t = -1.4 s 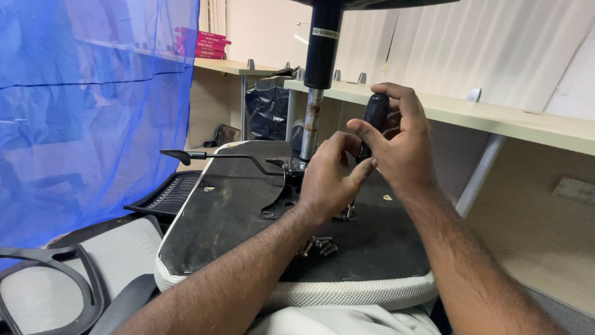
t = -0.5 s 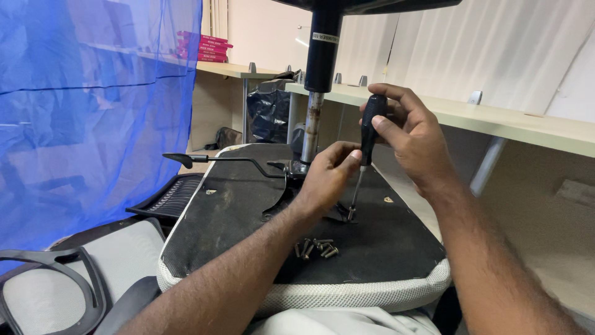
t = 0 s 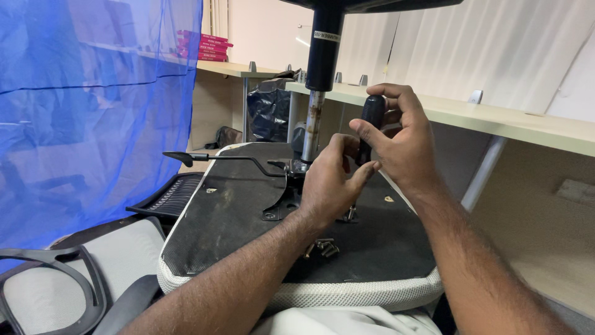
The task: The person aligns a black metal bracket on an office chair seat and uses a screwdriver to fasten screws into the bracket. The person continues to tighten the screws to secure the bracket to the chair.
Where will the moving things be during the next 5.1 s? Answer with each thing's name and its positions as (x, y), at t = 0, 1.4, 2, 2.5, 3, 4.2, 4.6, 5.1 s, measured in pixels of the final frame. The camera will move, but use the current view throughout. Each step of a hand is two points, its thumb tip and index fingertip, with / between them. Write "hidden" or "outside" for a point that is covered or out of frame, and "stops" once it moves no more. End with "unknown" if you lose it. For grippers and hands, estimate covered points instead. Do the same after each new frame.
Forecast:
left hand: (381, 164)/(357, 146) (377, 162)/(360, 147) (363, 152)/(367, 152) (356, 151)/(368, 156) (374, 165)/(367, 161) (372, 166)/(363, 156) (370, 162)/(360, 158) (357, 155)/(363, 153)
right hand: (351, 124)/(369, 95) (361, 123)/(386, 93) (379, 117)/(382, 91) (375, 125)/(370, 93) (357, 124)/(380, 93) (358, 127)/(373, 90) (353, 127)/(383, 93) (376, 119)/(376, 89)

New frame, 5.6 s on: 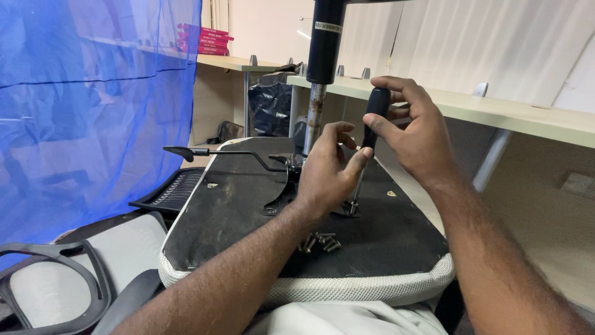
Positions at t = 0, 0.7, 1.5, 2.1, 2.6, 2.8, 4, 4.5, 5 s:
left hand: (365, 154)/(347, 133) (370, 157)/(351, 126) (358, 150)/(359, 133) (381, 162)/(360, 129) (372, 162)/(356, 130) (370, 160)/(354, 129) (376, 165)/(357, 132) (368, 157)/(353, 132) (357, 156)/(355, 136)
right hand: (365, 119)/(375, 85) (360, 112)/(378, 78) (388, 122)/(382, 81) (370, 120)/(388, 86) (374, 116)/(398, 84) (382, 113)/(392, 82) (368, 122)/(389, 88) (378, 111)/(390, 84) (389, 124)/(375, 82)

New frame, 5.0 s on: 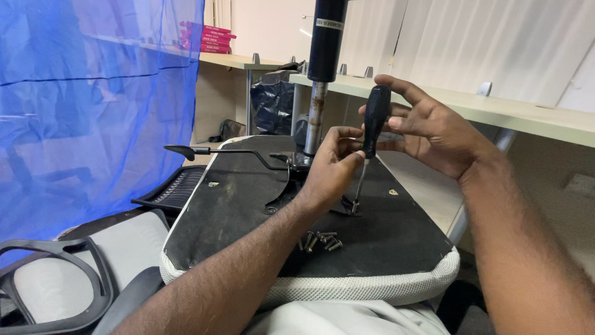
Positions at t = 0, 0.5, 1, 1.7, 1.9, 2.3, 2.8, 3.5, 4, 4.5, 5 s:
left hand: (360, 155)/(358, 135) (367, 155)/(352, 127) (372, 157)/(354, 128) (365, 154)/(357, 133) (371, 158)/(353, 129) (378, 163)/(358, 131) (370, 155)/(359, 130) (379, 160)/(363, 144) (380, 164)/(362, 146) (378, 161)/(372, 151) (365, 155)/(375, 153)
right hand: (392, 123)/(378, 80) (374, 123)/(381, 83) (374, 121)/(389, 88) (387, 118)/(380, 84) (381, 116)/(386, 83) (365, 120)/(386, 88) (385, 112)/(383, 82) (382, 121)/(385, 86) (366, 122)/(390, 90) (395, 102)/(401, 83) (397, 116)/(402, 70)

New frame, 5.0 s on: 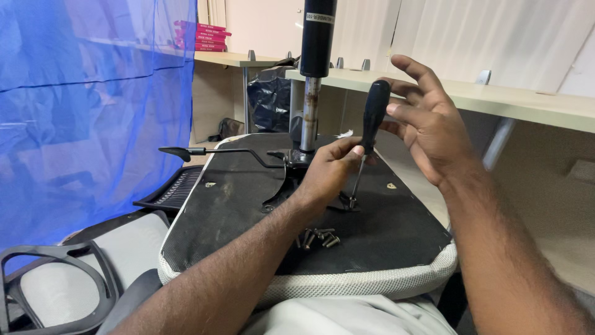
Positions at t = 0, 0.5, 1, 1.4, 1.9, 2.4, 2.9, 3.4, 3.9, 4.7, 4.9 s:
left hand: (360, 148)/(371, 145) (364, 143)/(364, 136) (375, 157)/(353, 131) (359, 149)/(346, 129) (358, 149)/(355, 132) (356, 145)/(362, 137) (361, 153)/(348, 131) (370, 157)/(352, 130) (369, 155)/(354, 145) (362, 152)/(359, 142) (357, 150)/(355, 137)
right hand: (390, 107)/(394, 60) (370, 111)/(376, 75) (356, 116)/(380, 80) (412, 102)/(408, 88) (390, 107)/(380, 93) (385, 120)/(376, 79) (367, 112)/(382, 78) (362, 113)/(380, 78) (376, 99)/(390, 70) (383, 117)/(375, 76) (378, 113)/(380, 75)

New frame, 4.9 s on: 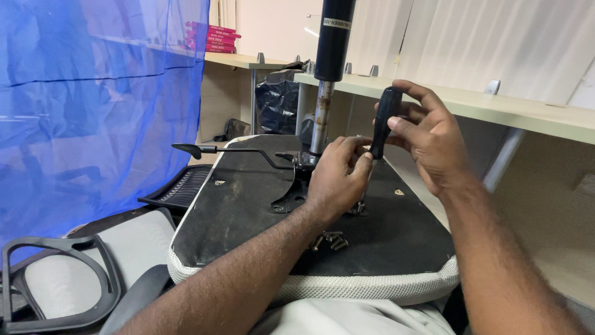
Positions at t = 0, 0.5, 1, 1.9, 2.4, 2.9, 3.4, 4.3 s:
silver screw: (361, 207) (359, 209) (360, 209) (360, 209) (356, 211) (352, 212) (348, 214) hidden
left hand: (368, 158)/(366, 145) (382, 164)/(361, 130) (377, 160)/(361, 132) (378, 159)/(363, 137) (384, 164)/(360, 138) (378, 165)/(359, 140) (373, 165)/(368, 146) (377, 171)/(353, 135)
right hand: (390, 122)/(394, 84) (378, 122)/(405, 93) (373, 119)/(404, 93) (379, 121)/(387, 84) (360, 122)/(388, 91) (395, 107)/(404, 83) (394, 133)/(382, 91) (376, 121)/(401, 95)

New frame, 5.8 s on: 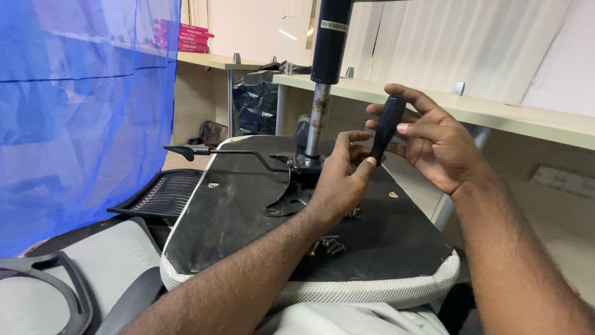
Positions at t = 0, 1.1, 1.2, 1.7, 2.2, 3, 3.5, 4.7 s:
left hand: (371, 159)/(365, 137) (383, 167)/(359, 140) (382, 167)/(359, 140) (369, 165)/(361, 142) (368, 166)/(365, 145) (381, 169)/(357, 141) (370, 161)/(358, 140) (380, 156)/(357, 130)
right hand: (400, 129)/(387, 89) (371, 129)/(393, 96) (379, 126)/(398, 96) (430, 110)/(432, 82) (391, 133)/(386, 95) (367, 127)/(393, 100) (415, 107)/(408, 93) (381, 120)/(399, 93)

